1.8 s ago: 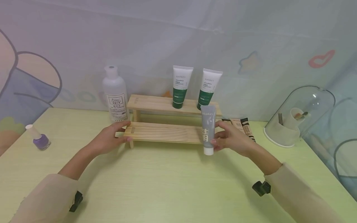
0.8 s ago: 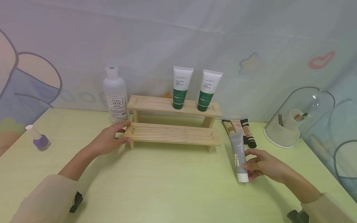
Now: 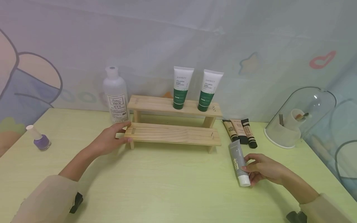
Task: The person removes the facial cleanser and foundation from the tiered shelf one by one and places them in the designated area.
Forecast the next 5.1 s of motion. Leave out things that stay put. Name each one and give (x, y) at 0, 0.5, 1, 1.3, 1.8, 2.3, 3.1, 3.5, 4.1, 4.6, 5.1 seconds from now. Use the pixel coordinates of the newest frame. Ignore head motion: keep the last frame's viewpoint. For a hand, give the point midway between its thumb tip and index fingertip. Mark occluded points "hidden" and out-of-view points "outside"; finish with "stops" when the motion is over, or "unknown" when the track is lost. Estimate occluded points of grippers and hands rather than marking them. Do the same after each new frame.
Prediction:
right hand: (236, 163) (236, 161) (238, 160) (241, 157) (239, 150) (228, 144) (205, 133) (194, 123) (187, 110) (183, 106) (182, 101)

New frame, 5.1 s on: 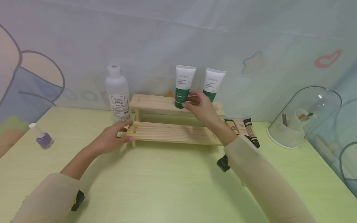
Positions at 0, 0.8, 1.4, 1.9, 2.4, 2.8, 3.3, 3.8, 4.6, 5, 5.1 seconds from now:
white and green cleanser tube: (184, 87) (184, 87) (186, 90) (189, 94) (190, 102) (195, 110) (209, 124) (230, 129) (262, 153) (259, 162) (258, 162)
right hand: (183, 100) (182, 96) (184, 99) (187, 101) (188, 109) (192, 116) (206, 127) (226, 132) (256, 153) (254, 161) (253, 162)

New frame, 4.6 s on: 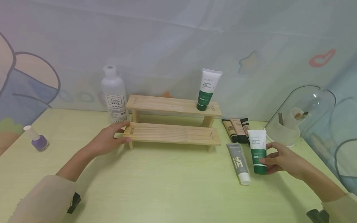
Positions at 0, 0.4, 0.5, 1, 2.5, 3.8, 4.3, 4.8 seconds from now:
white and green cleanser tube: (259, 152) (255, 161) (255, 161) (253, 163) stops
right hand: (253, 152) (251, 161) (250, 161) (249, 161) (253, 161) (248, 140) (230, 134) (216, 115)

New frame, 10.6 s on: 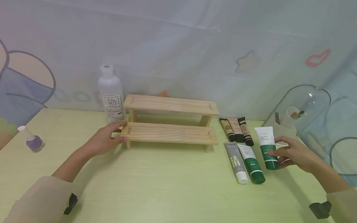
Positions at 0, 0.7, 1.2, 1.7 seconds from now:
white and green cleanser tube: (268, 148) (269, 162) (268, 164) hidden
right hand: (262, 145) (263, 158) (261, 161) unknown

